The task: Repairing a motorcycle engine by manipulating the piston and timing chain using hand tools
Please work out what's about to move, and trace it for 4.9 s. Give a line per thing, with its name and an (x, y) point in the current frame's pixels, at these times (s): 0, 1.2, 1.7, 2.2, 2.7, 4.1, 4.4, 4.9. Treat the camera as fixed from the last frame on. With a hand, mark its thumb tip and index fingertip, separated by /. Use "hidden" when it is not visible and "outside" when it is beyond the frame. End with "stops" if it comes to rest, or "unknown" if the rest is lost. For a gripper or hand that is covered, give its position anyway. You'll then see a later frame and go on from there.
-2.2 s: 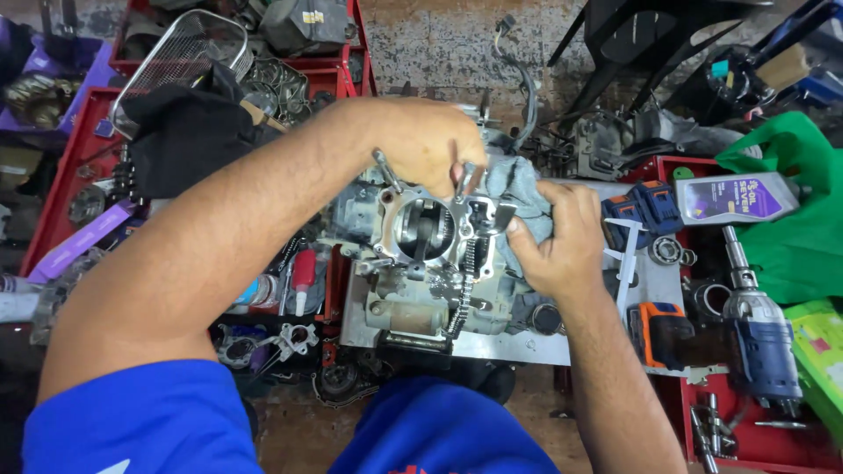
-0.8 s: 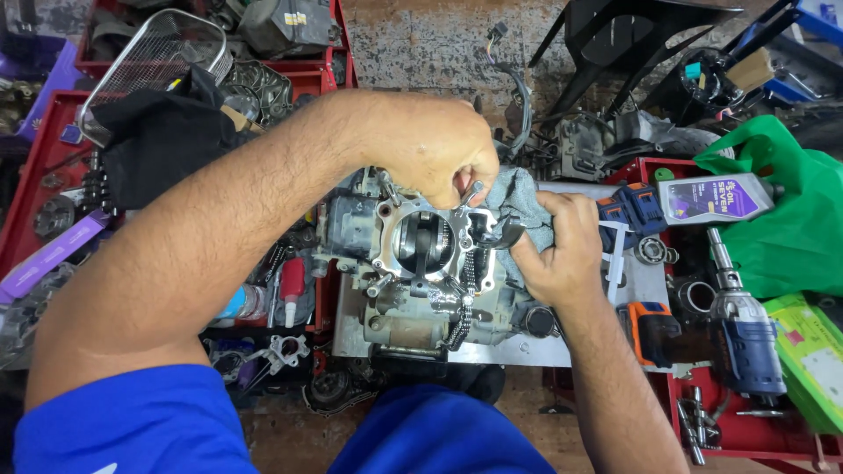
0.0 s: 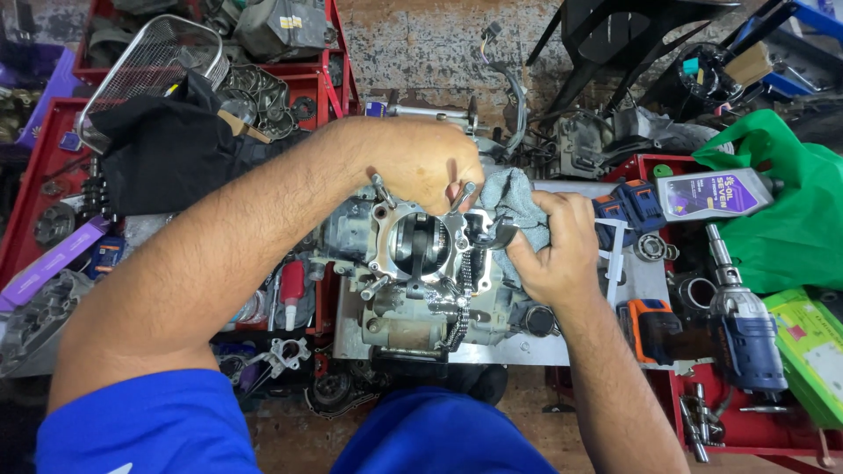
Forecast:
left hand: (445, 211)/(462, 209) (446, 204)/(466, 206) (448, 199)/(475, 198) (440, 187)/(470, 187) (421, 173)/(453, 165) (426, 185)/(440, 141) (341, 207)/(326, 170) (391, 316)/(373, 267)

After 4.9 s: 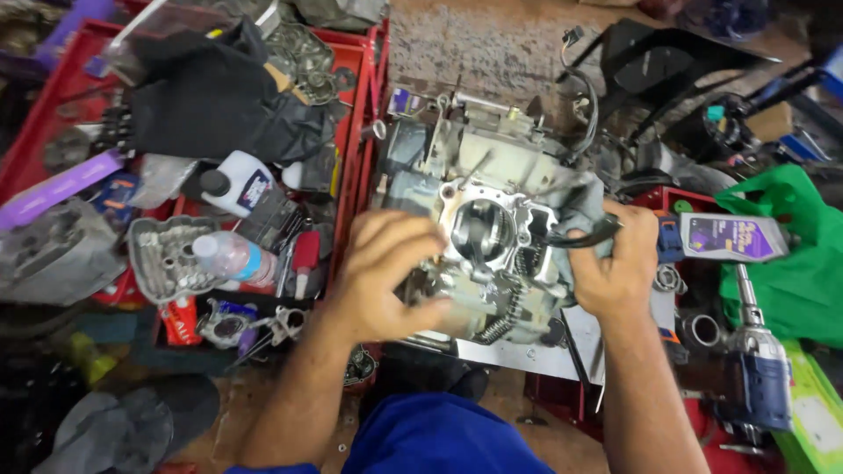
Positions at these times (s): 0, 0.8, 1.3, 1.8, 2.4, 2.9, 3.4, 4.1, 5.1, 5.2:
grey cloth rag: (584, 211) (594, 233) (575, 217) (563, 209) (563, 222) (612, 364) (584, 414) (588, 403) (594, 300) (586, 286)
left hand: (456, 301)/(445, 249) (469, 312)/(466, 266) (471, 314)/(461, 265) (470, 315)/(462, 262) (469, 313)/(463, 262) (448, 356)/(428, 324) (537, 428)/(542, 406) (423, 383)/(425, 356) (420, 380)/(416, 350) (420, 382)/(416, 350)
right hand: (576, 234)/(598, 207) (576, 239)/(603, 220) (573, 228)/(596, 210) (584, 229)/(599, 209) (622, 249)/(623, 230) (661, 388)/(674, 379) (642, 430)/(646, 419) (644, 429)/(651, 419) (643, 352)/(650, 339) (615, 337)/(622, 318)

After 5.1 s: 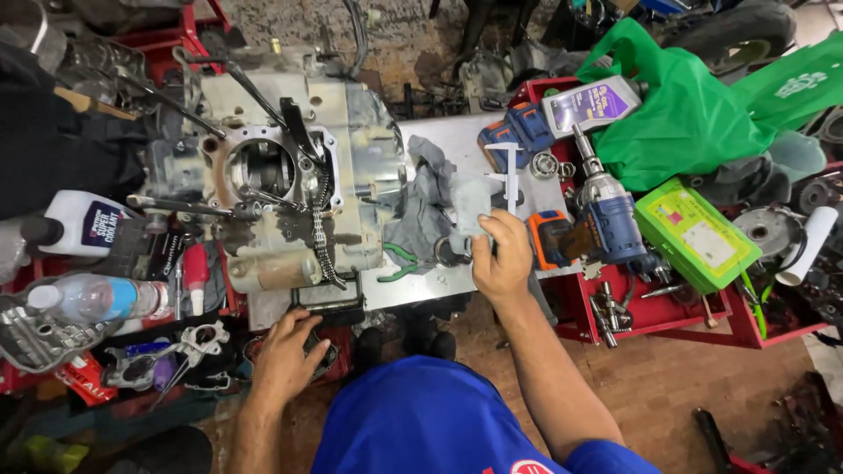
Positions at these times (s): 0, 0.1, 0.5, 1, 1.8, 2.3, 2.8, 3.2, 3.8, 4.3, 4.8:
grey cloth rag: (470, 208) (465, 199) (454, 238) (454, 238) (444, 237) (485, 307) (467, 322) (466, 338) (450, 326) (460, 305) (461, 300)
left hand: (326, 341)/(317, 315) (326, 342)/(317, 316) (328, 340)/(318, 315) (439, 270)/(425, 248) (442, 193)/(437, 196) (489, 295)/(505, 312) (461, 272)/(448, 255) (456, 268)/(441, 254) (453, 266)/(436, 244) (462, 278)/(441, 249) (455, 286)/(464, 289)
right hand: (479, 235)/(483, 221) (463, 232)/(467, 212) (485, 309)/(489, 289) (534, 392)/(548, 378) (575, 385)/(586, 374) (504, 304)/(495, 289) (500, 292)/(486, 282) (489, 310)/(486, 284) (482, 304)/(482, 278) (478, 277)/(483, 255) (469, 361)/(464, 290)

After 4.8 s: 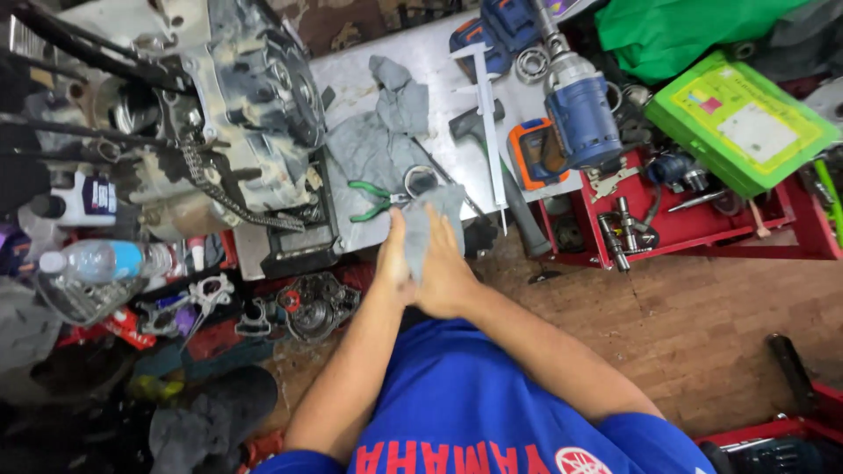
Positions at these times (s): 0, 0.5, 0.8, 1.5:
grey cloth rag: (429, 226) (424, 263) (444, 294) (686, 312)
left hand: (406, 210)/(429, 214) (434, 246)/(429, 242) (458, 274)/(456, 276) (683, 277)/(653, 278)
right hand: (410, 284)/(416, 213) (424, 286)/(430, 277) (452, 270)/(464, 275) outside

